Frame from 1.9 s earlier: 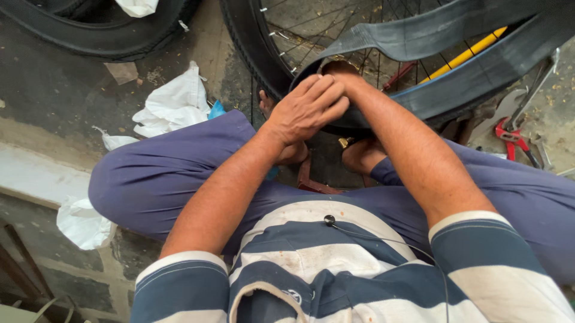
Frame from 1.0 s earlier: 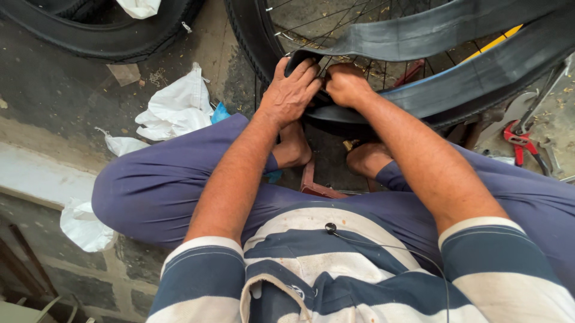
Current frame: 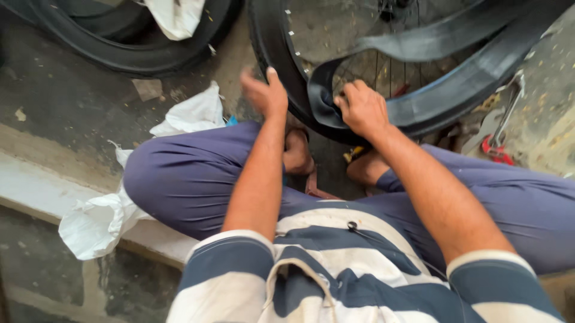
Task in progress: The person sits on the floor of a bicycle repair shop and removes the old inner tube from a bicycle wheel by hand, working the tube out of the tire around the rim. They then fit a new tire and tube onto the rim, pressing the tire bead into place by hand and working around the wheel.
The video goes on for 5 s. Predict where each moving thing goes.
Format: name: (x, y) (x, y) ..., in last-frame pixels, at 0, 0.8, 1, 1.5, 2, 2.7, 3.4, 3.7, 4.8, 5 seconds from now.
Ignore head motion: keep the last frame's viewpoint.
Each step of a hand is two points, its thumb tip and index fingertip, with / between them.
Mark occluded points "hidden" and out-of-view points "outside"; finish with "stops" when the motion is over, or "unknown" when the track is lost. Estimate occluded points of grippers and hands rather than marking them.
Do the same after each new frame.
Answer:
spoked bicycle wheel with black tire: (391, 40) (387, 8) (387, 7) (386, 7) (389, 6) (385, 29) (372, 50) (372, 54) (346, 65) (345, 64)
dark grey rubber inner tube: (436, 43) (442, 35) (443, 35) (456, 30) (451, 29) (446, 86) (441, 84) (453, 79) (406, 68) (399, 82)
left hand: (271, 62)/(241, 62) (284, 21)/(234, 15) (277, 21)/(235, 25) (246, 56)/(274, 26) (264, 56)/(279, 40) (281, 68)/(285, 56) (300, 126)/(300, 105) (322, 137)/(316, 108) (295, 109)/(288, 102) (296, 117)/(285, 100)
right hand: (335, 100)/(344, 95) (298, 87)/(297, 47) (297, 88)/(295, 48) (296, 87)/(296, 48) (285, 81)/(293, 34) (293, 78)/(294, 55) (293, 81)/(281, 56) (292, 85)/(281, 57) (320, 107)/(320, 87) (343, 128)/(343, 118)

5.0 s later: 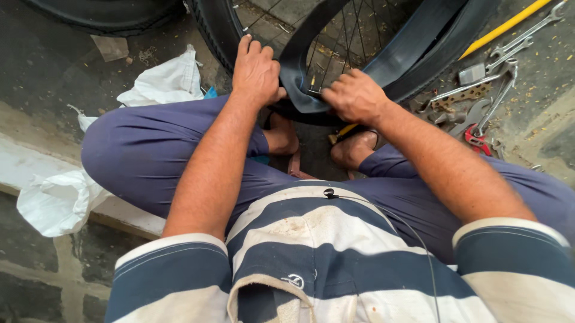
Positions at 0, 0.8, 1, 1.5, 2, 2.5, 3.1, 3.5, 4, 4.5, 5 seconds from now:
spoked bicycle wheel with black tire: (340, 34) (342, 37) (339, 37) (340, 40) (336, 46) (340, 28) (343, 25) (338, 47) (342, 56) (347, 64) (356, 60)
dark grey rubber inner tube: (395, 59) (403, 65) (398, 68) (398, 72) (392, 79) (398, 70) (403, 65) (399, 69) (396, 71) (370, 68) (408, 89)
left hand: (282, 90)/(271, 70) (309, 75)/(273, 58) (311, 76)/(277, 61) (314, 79)/(278, 66) (310, 101)/(279, 72) (298, 90)/(286, 76) (322, 103)/(337, 68) (327, 101)/(326, 73) (332, 98)/(335, 71) (336, 94)/(342, 65) (340, 91)/(340, 68)
right hand: (332, 106)/(333, 95) (340, 115)/(358, 102) (346, 121)/(358, 107) (343, 121)/(354, 102) (353, 114)/(354, 98) (332, 112)/(352, 90) (336, 120)/(350, 95) (331, 129)/(341, 105) (334, 131)/(341, 111) (321, 125)/(341, 110) (332, 130)/(344, 117)

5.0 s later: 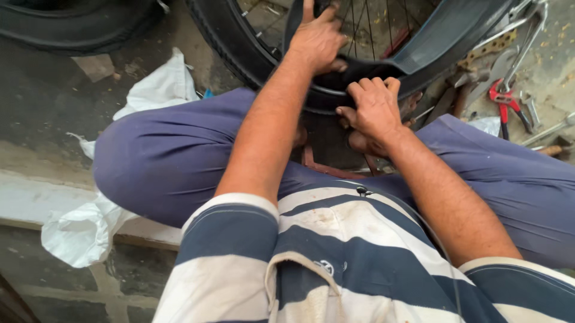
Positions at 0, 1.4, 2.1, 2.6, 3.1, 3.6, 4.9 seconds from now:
spoked bicycle wheel with black tire: (355, 29) outside outside outside outside outside outside
dark grey rubber inner tube: (418, 52) outside outside outside outside outside outside
left hand: (342, 67)/(338, 41) (367, 11)/outside (318, 106)/(337, 60) (317, 89)/(317, 85) (309, 89)/(319, 75) (325, 94)/(323, 72) outside
right hand: (339, 112)/(350, 96) (410, 57)/(411, 57) (352, 74)/(351, 64) (340, 118)/(339, 92) (354, 101)/(348, 74) (360, 105)/(363, 82) (383, 51)/(383, 39)

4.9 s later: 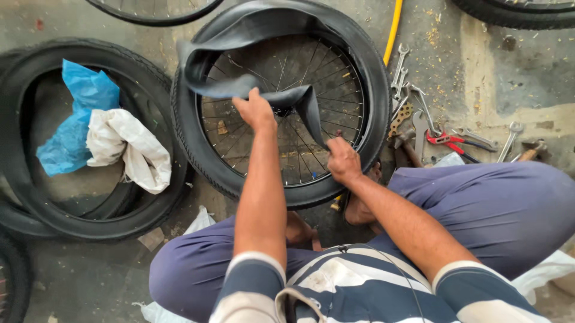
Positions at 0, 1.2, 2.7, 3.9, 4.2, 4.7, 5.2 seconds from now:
dark grey rubber inner tube: (238, 85) (193, 124) (206, 136) (295, 134) (320, 126) (345, 113) (358, 120)
left hand: (252, 86)/(241, 88) (211, 154)/(200, 146) (287, 195)/(288, 189) (293, 168)/(285, 154) (251, 181)/(248, 174) (284, 190)/(283, 186) (274, 178)/(270, 180)
right hand: (333, 152)/(328, 146) (324, 160)/(316, 155) (313, 200)/(310, 179) (310, 146)/(315, 122) (306, 151)/(292, 120) (309, 182)/(302, 163) (313, 174)/(295, 175)

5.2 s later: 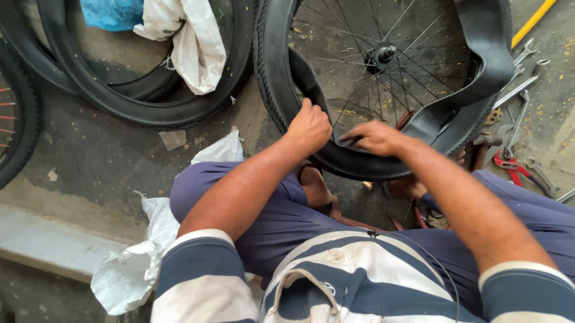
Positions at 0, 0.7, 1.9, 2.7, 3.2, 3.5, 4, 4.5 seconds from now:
spoked bicycle wheel with black tire: (383, 59) (386, 68) (368, 128) (379, 76) (378, 90) stops
dark grey rubber inner tube: (445, 108) (449, 107) (423, 137) (425, 104) (446, 111) (433, 113) (434, 118) (434, 117)
left hand: (324, 130)/(317, 131) (331, 148)/(324, 148) (314, 166)/(323, 163) (303, 117)/(298, 117) (297, 117)/(291, 119) (319, 138)/(324, 132) (330, 166)/(342, 142) (331, 154)/(338, 143)
right hand: (363, 143)/(343, 136) (326, 106)/(307, 134) (372, 197)/(367, 173) (339, 162)/(341, 144) (390, 170)/(385, 132) (371, 179)/(353, 136) (362, 143)/(360, 132) (370, 177)/(359, 140)

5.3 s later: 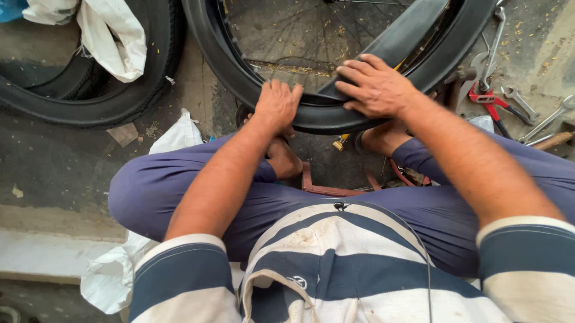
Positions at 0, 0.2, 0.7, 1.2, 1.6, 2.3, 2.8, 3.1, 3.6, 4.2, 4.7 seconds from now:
spoked bicycle wheel with black tire: (338, 36) (336, 33) (334, 40) (333, 33) (332, 31) (339, 40) (340, 45) (337, 45) (338, 50) (335, 23) outside
dark grey rubber inner tube: (397, 43) (397, 43) (411, 53) (409, 57) (411, 52) (417, 55) (407, 65) (351, 97) hidden hidden hidden
left hand: (287, 133)/(292, 93) (298, 130)/(301, 82) (312, 133)/(329, 106) (316, 120)/(317, 116) (310, 127)/(316, 114) (301, 124)/(301, 119) (321, 140)/(326, 98) (294, 136)/(304, 99) (306, 124)/(310, 118) (284, 122)/(288, 106) (285, 128)/(290, 100)
right hand: (347, 112)/(340, 83) (337, 102)/(329, 84) (360, 87)/(355, 80) (347, 139)/(329, 98) (345, 127)/(337, 116) (330, 138)/(328, 116) (352, 131)/(348, 90) (387, 131)/(373, 82) (377, 132)/(370, 121) (424, 106)/(420, 93) (372, 127)/(366, 105)

